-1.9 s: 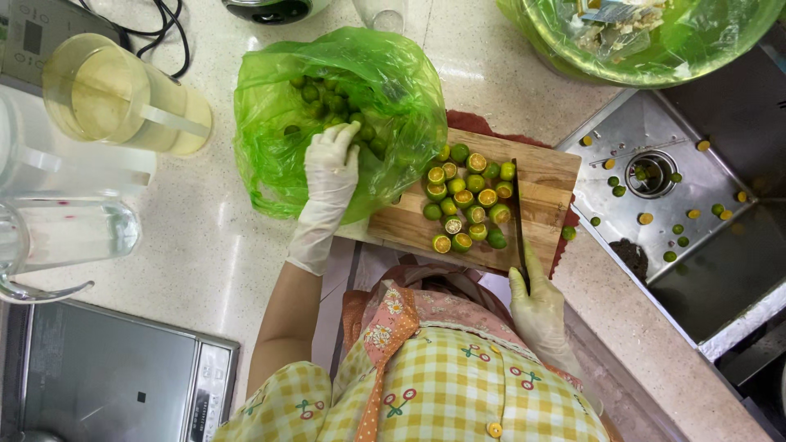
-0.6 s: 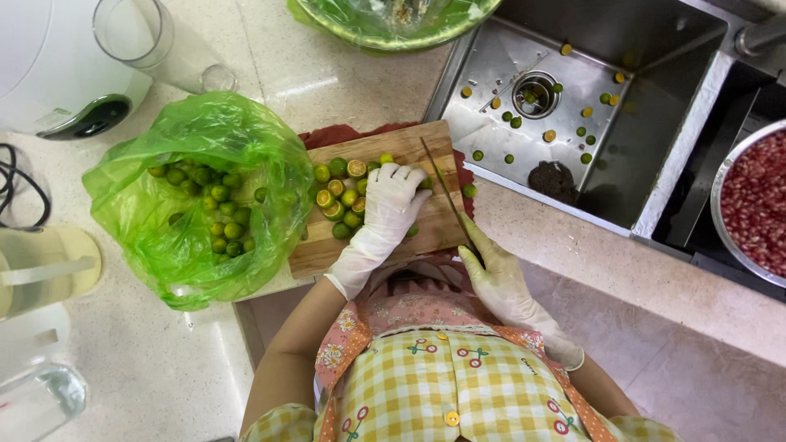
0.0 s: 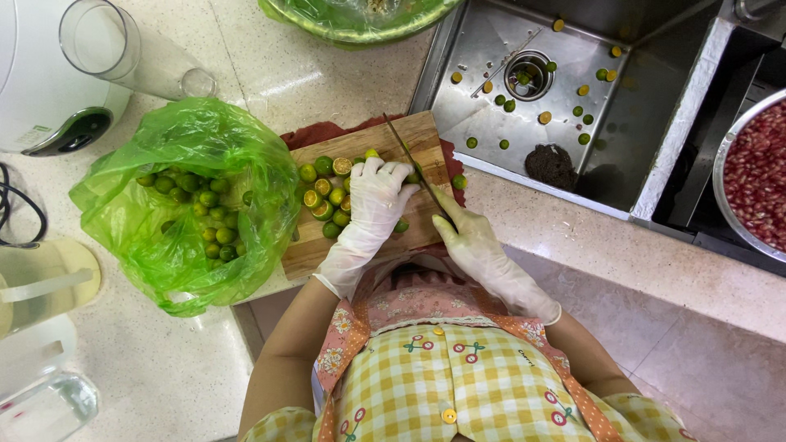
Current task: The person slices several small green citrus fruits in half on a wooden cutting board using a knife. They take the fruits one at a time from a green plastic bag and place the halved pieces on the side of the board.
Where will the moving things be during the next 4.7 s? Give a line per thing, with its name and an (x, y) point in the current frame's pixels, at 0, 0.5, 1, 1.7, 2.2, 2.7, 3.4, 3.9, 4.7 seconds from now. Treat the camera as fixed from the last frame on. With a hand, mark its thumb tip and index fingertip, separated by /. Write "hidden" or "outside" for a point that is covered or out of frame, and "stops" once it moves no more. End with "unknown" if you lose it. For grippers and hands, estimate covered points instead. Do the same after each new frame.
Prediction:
dark-bladed kitchen knife: (420, 176) (466, 180) (415, 197) (436, 196) (452, 200) (462, 197) (457, 200) (452, 209) (462, 193)
small green citrus fruit: (411, 177) (340, 200) hidden hidden hidden hidden hidden hidden hidden
small green citrus fruit: hidden hidden hidden (363, 193) (416, 177) (418, 177) (436, 181) (423, 178) (376, 197)
left hand: (415, 190)/(411, 172) (348, 191)/(332, 180) (198, 195)/(172, 182) (368, 209)/(350, 180) (417, 187)/(416, 166) (417, 192)/(415, 164) (436, 194)/(431, 175) (426, 188)/(421, 172) (378, 198)/(372, 180)
right hand: (436, 221)/(434, 187) (473, 231)/(477, 198) (427, 243)/(430, 210) (447, 247)/(451, 214) (463, 251)/(465, 213) (468, 245)/(474, 209) (465, 249)/(471, 211) (467, 254)/(467, 218) (469, 243)/(476, 209)

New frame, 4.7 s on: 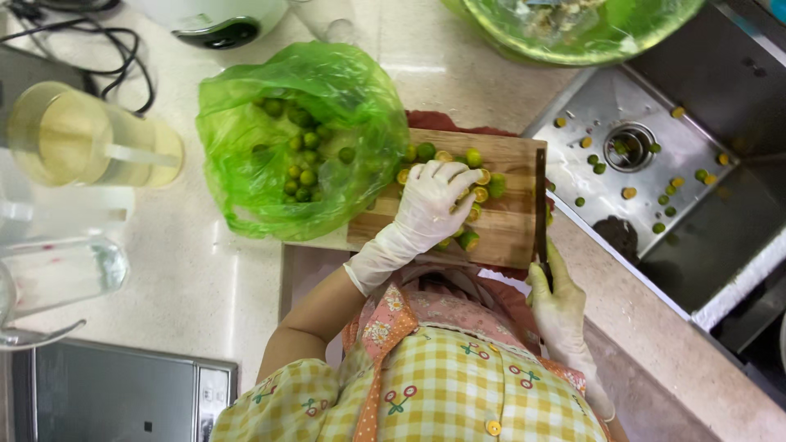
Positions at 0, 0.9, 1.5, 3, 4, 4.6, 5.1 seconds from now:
dark-bladed kitchen knife: (542, 219) (502, 210) (543, 208) (515, 210) (536, 214) (532, 212) (569, 229)
small green citrus fruit: hidden (345, 165) (511, 182) hidden hidden hidden hidden
small green citrus fruit: hidden hidden hidden (310, 158) (515, 192) (512, 188) (496, 187)
left hand: (468, 193)/(472, 173) (355, 174)/(344, 157) (507, 194)/(513, 177) (306, 163)/(302, 153) (508, 202)/(517, 180) (509, 198)/(514, 181) (498, 197)/(499, 177)
right hand: (531, 268)/(549, 239) (496, 260)/(510, 231) (537, 256)/(553, 224) (510, 258)/(523, 229) (526, 264)/(540, 234) (532, 261)/(541, 229) (553, 259)/(566, 235)

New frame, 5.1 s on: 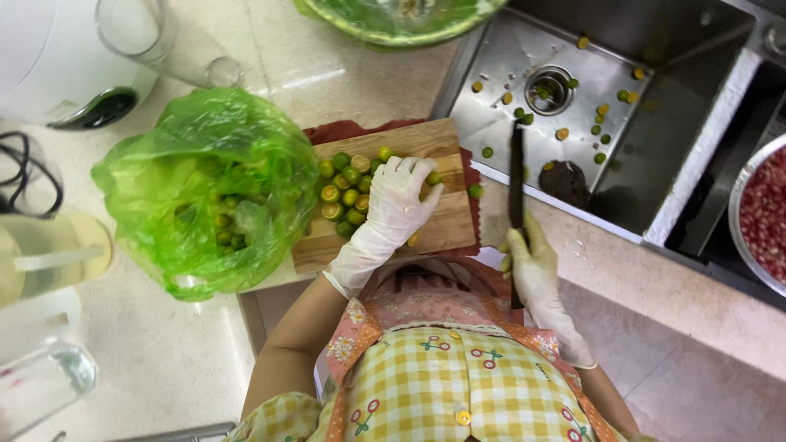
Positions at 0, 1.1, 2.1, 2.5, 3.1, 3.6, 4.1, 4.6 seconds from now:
dark-bladed kitchen knife: (516, 203) (469, 201) (516, 196) (490, 208) (493, 207) (492, 198) (527, 198) (467, 203)
small green citrus fruit: hidden (256, 208) (477, 170) (468, 174) (465, 176) (472, 167) (392, 181) hidden
left hand: (438, 186)/(432, 168) (271, 219)/(249, 195) (473, 181)/(476, 163) (466, 182)/(469, 166) (467, 186)/(467, 167) (474, 183)/(469, 156) (408, 195)/(400, 170) (443, 260)/(447, 227)
right hand: (506, 236)/(515, 209) (473, 250)/(481, 217) (514, 247)/(525, 213) (502, 261)/(507, 225) (506, 251)/(505, 222) (495, 243)/(502, 210) (520, 232)/(523, 209) (470, 242)/(476, 213)

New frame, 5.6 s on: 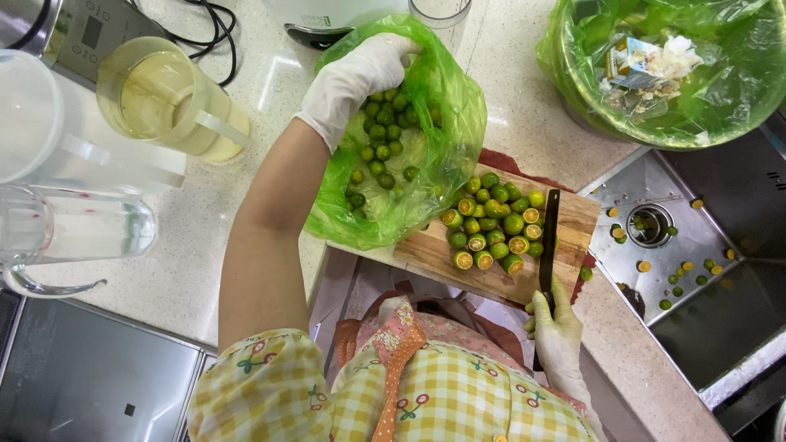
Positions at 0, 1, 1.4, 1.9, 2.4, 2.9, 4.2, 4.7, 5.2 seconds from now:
dark-bladed kitchen knife: (548, 258) (546, 254) (539, 261) (552, 277) (547, 257) (559, 275) (564, 275) (566, 284) (557, 251)
green plastic bag: (395, 135) (371, 154) stops
small green citrus fruit: hidden (389, 131) (504, 229) (542, 246) (539, 249) (508, 226) hidden hidden hidden
left hand: (401, 67)/(418, 51) (388, 146)/(389, 132) (502, 238)/(509, 218) (536, 257)/(545, 240) (531, 260)/(542, 244) (516, 233)/(521, 213) (543, 252)/(550, 235) (546, 258)/(551, 242) (544, 258)/(556, 240)
right hand: (536, 296)/(549, 275) (535, 295)/(547, 270) (531, 302)/(540, 280) (544, 329)/(560, 300) (541, 301)/(551, 273) (548, 319)/(561, 296) (548, 322)/(564, 296) (556, 335)/(572, 306) (547, 301)/(559, 277)

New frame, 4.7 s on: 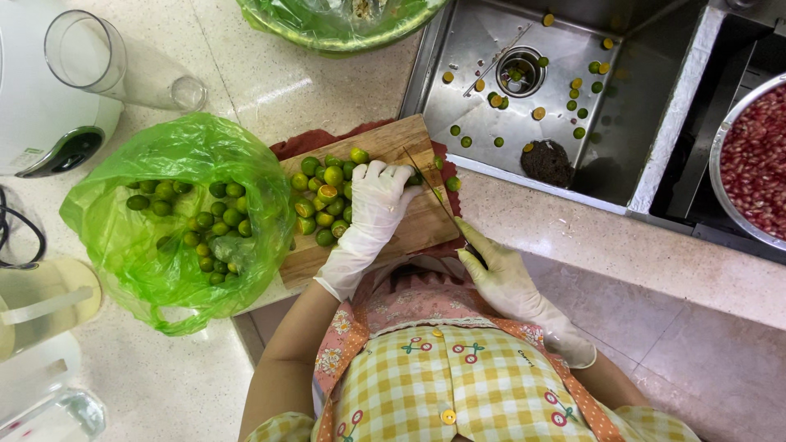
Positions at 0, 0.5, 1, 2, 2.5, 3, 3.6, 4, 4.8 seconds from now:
dark-bladed kitchen knife: (443, 205) (421, 179) (455, 196) (421, 207) (431, 214) (413, 186) (443, 200) (424, 206) (425, 198)
green plastic bag: (182, 220) (182, 220) (182, 220) (182, 220) (182, 220) (182, 220) (182, 220) (182, 220) (209, 196)
small green citrus fruit: (414, 179) (413, 182) (344, 206) hidden hidden hidden hidden hidden hidden
small green citrus fruit: hidden hidden hidden (259, 220) (404, 189) (404, 190) (312, 210) hidden hidden
left hand: (419, 190)/(408, 176) (416, 192)/(409, 173) (351, 205)/(339, 189) (274, 233)/(244, 207) (404, 201)/(400, 184) (406, 200)/(402, 183) (324, 206)/(304, 193) (203, 193)/(190, 188) (230, 154)/(218, 148)
right hand: (461, 256)/(461, 221) (440, 229)/(440, 199) (465, 244)/(468, 212) (434, 252)/(436, 220) (449, 263)/(450, 227) (431, 232)/(429, 200) (455, 245)/(455, 215) (435, 248)/(435, 219) (436, 244)/(442, 212)

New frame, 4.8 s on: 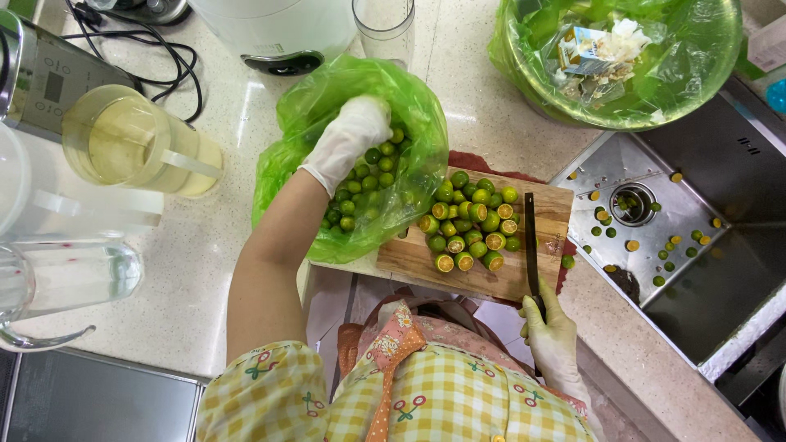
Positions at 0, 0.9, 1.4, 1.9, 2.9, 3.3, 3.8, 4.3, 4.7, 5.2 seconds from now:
dark-bladed kitchen knife: (532, 258) (526, 257) (543, 278) (545, 263) (530, 267) (531, 267) (533, 264) (532, 270) (560, 290) (534, 293)
green plastic bag: (354, 157) (337, 167) stops
small green citrus fruit: hidden (489, 227) (523, 236) (525, 239) hidden hidden hidden hidden hidden hidden
small green citrus fruit: hidden hidden hidden hidden hidden hidden (381, 182) (493, 235) (528, 252) (522, 249)
left hand: (389, 135)/(381, 125) (484, 240)/(484, 218) (520, 245)/(522, 232) (522, 247)/(525, 233) (445, 242)/(443, 229) (344, 197)/(340, 183) (383, 191)/(382, 171) (488, 255)/(498, 225) (521, 262)/(534, 249) (514, 261)/(519, 247)
right hand: (524, 302)/(539, 278) (521, 305)/(531, 279) (542, 329)/(552, 298) (547, 312)/(553, 283) (524, 311)/(535, 287) (524, 311)/(537, 287) (525, 310)/(539, 283) (525, 316)/(536, 289) (552, 329)/(566, 299) (534, 346)/(547, 310)

